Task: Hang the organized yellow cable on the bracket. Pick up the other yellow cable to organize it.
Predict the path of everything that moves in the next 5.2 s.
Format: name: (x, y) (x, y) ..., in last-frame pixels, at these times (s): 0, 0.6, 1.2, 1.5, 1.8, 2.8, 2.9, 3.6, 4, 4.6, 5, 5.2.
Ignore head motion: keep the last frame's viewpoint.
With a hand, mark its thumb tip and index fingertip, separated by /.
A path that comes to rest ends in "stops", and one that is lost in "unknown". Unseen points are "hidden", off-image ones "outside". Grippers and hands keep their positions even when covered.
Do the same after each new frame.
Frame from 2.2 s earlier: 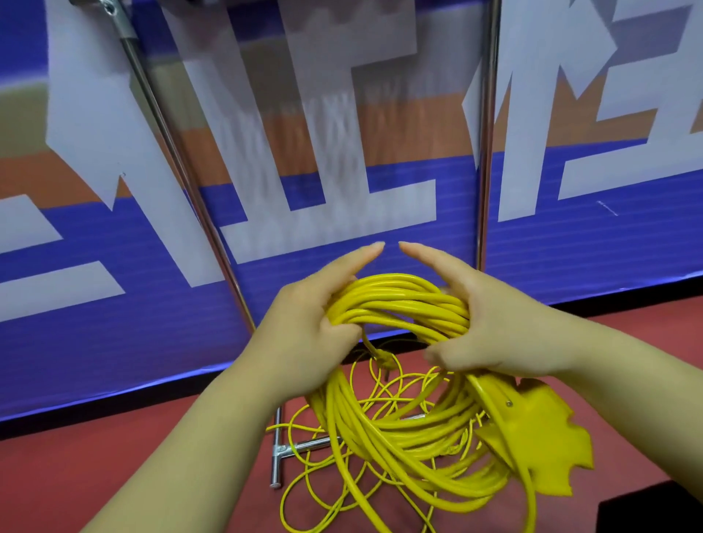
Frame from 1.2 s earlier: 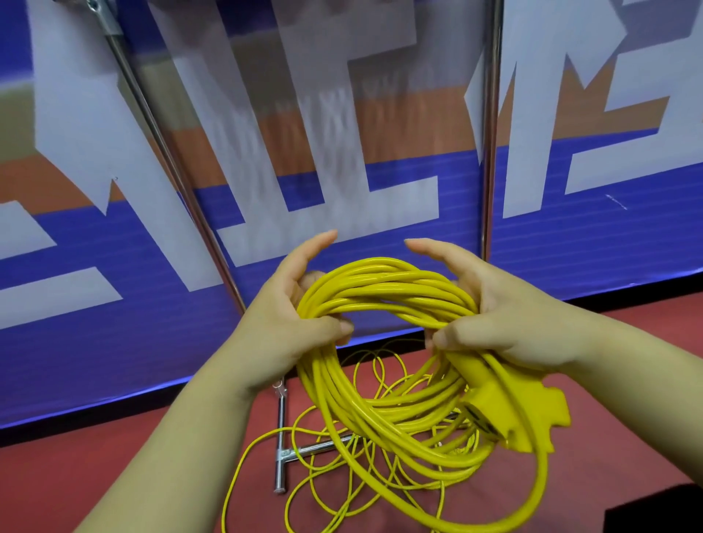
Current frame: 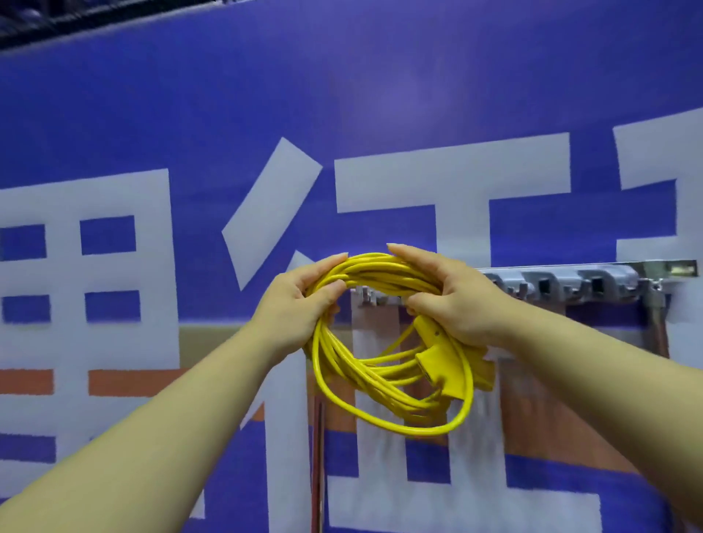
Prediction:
coiled yellow extension cable: (395, 346) (419, 309) (414, 322) (416, 332) (416, 339) (408, 338) (407, 338) (389, 334) stops
left hand: (339, 282)/(347, 256) (365, 259)/(369, 240) (364, 272)/(369, 246) (360, 274)/(366, 250) (358, 283)/(370, 261) (382, 305)/(365, 261) (382, 305)/(362, 264) (417, 419)/(391, 351) outside outside outside outside
right hand: (412, 299)/(389, 245) (418, 265)/(399, 225) (413, 279)/(397, 239) (414, 293)/(398, 250) (418, 284)/(402, 264) (411, 308)/(413, 261) (411, 312)/(414, 263) (496, 418)/(503, 345) outside outside outside outside

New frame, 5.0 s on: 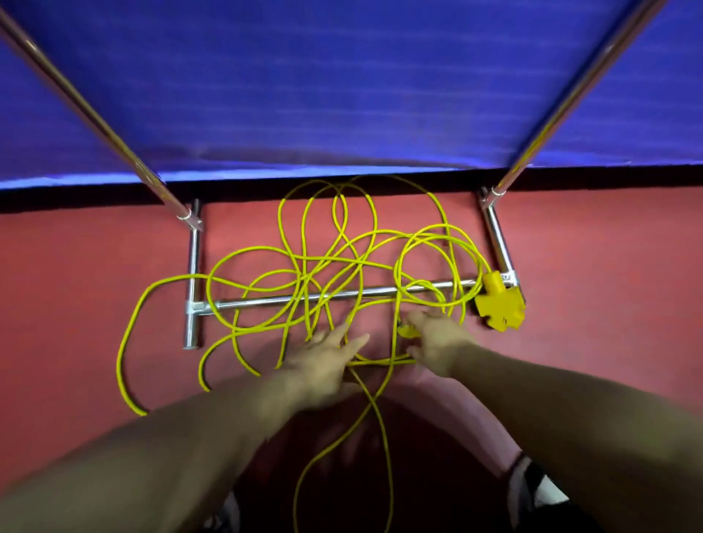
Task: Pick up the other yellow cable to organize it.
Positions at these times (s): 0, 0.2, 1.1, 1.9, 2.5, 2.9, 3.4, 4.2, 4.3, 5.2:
left hand: (360, 387)/(366, 331) (350, 395)/(362, 345) (399, 320)/(412, 247) unknown
right hand: (409, 350)/(404, 320) (406, 334)/(407, 321) outside unknown

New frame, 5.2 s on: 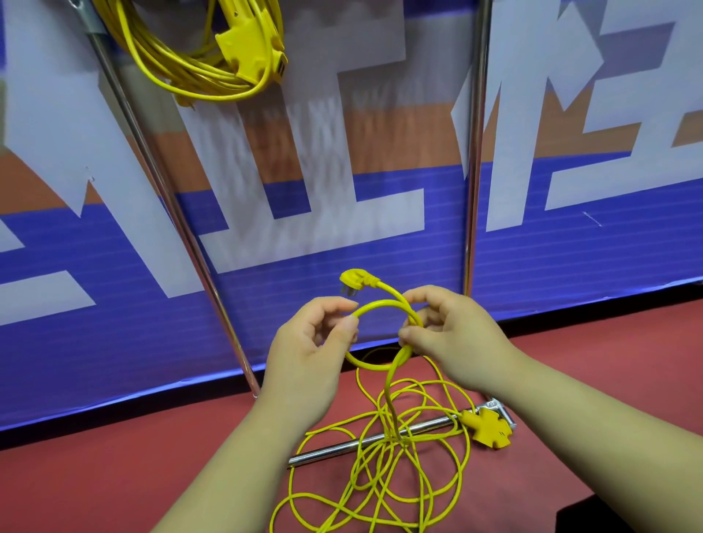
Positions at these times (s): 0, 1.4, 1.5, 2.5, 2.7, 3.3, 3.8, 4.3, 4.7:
loose tangled yellow extension cable: (393, 434) (394, 441) (394, 440) (389, 432) (387, 432) (396, 423) (395, 440) (397, 440) (416, 456)
left hand: (353, 322)/(358, 311) (362, 324)/(369, 343) (360, 318)/(368, 341) (343, 305)/(356, 301) (343, 300)/(354, 307) (334, 318)/(342, 308) (319, 313)/(327, 306) (354, 391)/(352, 403) (341, 331)/(344, 355)
right hand: (401, 331)/(398, 306) (398, 327)/(384, 309) (397, 327)/(383, 307) (389, 306)/(379, 283) (385, 308)/(374, 292) (418, 289)/(423, 284) (396, 322)/(391, 331) (446, 262)/(438, 268) (432, 326)/(431, 325)

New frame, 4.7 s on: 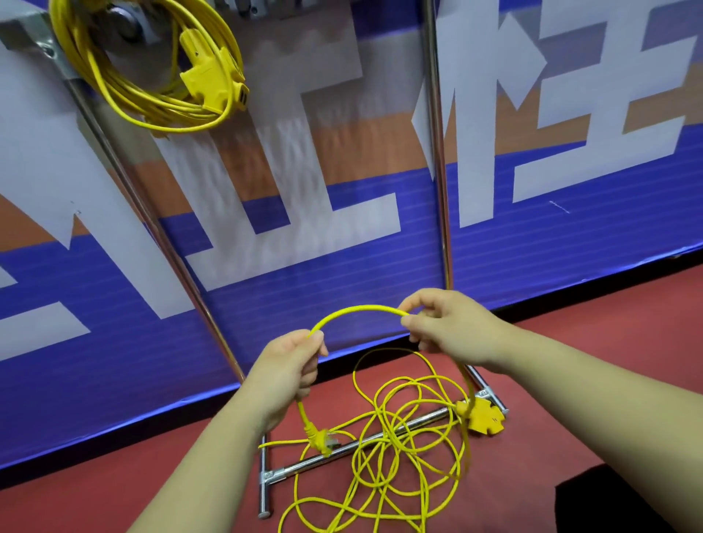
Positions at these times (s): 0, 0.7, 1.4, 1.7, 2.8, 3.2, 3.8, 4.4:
loose tangled yellow extension cable: (395, 440) (401, 485) (398, 482) (383, 448) (362, 442) (365, 441) (367, 438) (363, 443)
left hand: (320, 332)/(324, 354) (333, 377)/(342, 405) (432, 408)/(428, 393) (395, 348)/(391, 354) (272, 315)/(289, 306) (291, 306)/(317, 318) (283, 318)/(315, 325) (324, 315)/(337, 325)
right hand: (402, 319)/(401, 318) (413, 330)/(411, 336) (409, 304)/(407, 307) (410, 271)/(400, 280) (386, 320)/(382, 315) (386, 322)/(382, 318) (401, 316)/(390, 306) (351, 357)/(359, 345)

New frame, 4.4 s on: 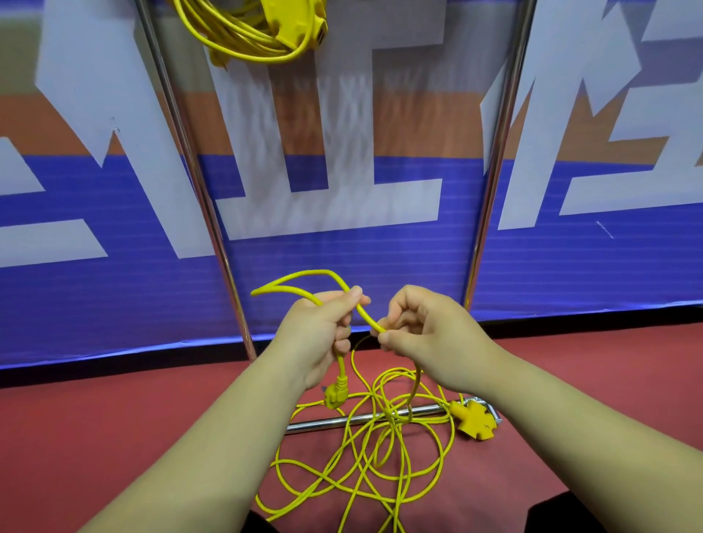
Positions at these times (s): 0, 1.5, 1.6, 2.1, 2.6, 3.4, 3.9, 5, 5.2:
left hand: (359, 287)/(370, 300) (310, 290)/(326, 300) (318, 294)/(334, 308) (341, 312)/(361, 328) (336, 304)/(353, 330) (333, 278)/(329, 305) (297, 270)/(313, 313) (313, 313)/(332, 333) (322, 313)/(338, 339)
right hand: (381, 335)/(394, 325) (398, 319)/(392, 320) (391, 339)/(386, 340) (389, 347)/(383, 353) (392, 337)/(387, 344) (387, 340)/(403, 331) (399, 317)/(402, 313) (401, 313)/(391, 310) (389, 320)/(378, 317)

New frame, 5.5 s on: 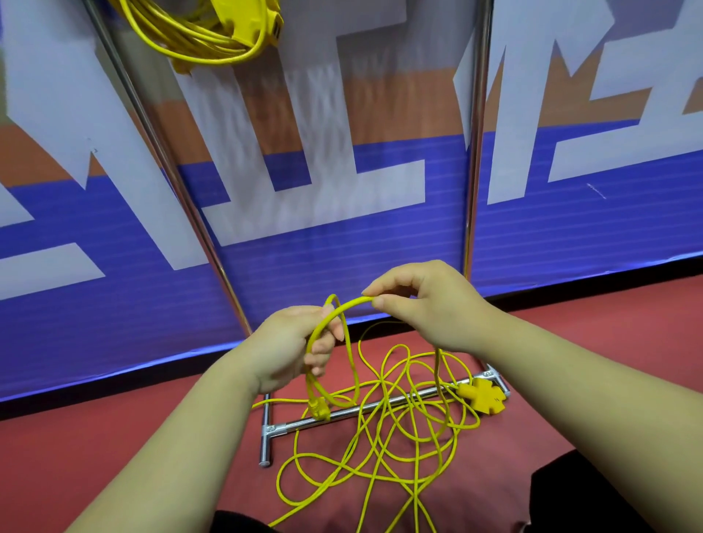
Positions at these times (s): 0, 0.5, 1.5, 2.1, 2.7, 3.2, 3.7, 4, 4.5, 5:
loose tangled yellow extension cable: (382, 415) (384, 411) (380, 407) (390, 403) (374, 393) (355, 401) (372, 406) (378, 409) (367, 409) (351, 414)
left hand: (334, 303)/(343, 337) (339, 286)/(316, 323) (368, 339)/(369, 330) (424, 343)/(421, 342) (329, 269)/(339, 275) (248, 251)/(266, 246) (263, 282)/(284, 312) (268, 284)/(267, 310) (254, 258)/(249, 288) (251, 254)/(253, 286)
right hand: (375, 299)/(365, 295) (377, 288)/(394, 285) (377, 285)/(373, 274) (384, 259)/(380, 248) (383, 327)/(388, 310) (364, 344)/(365, 336) (409, 292)/(407, 285) (416, 321)/(413, 322) (395, 342)/(386, 343) (382, 377)/(370, 381)

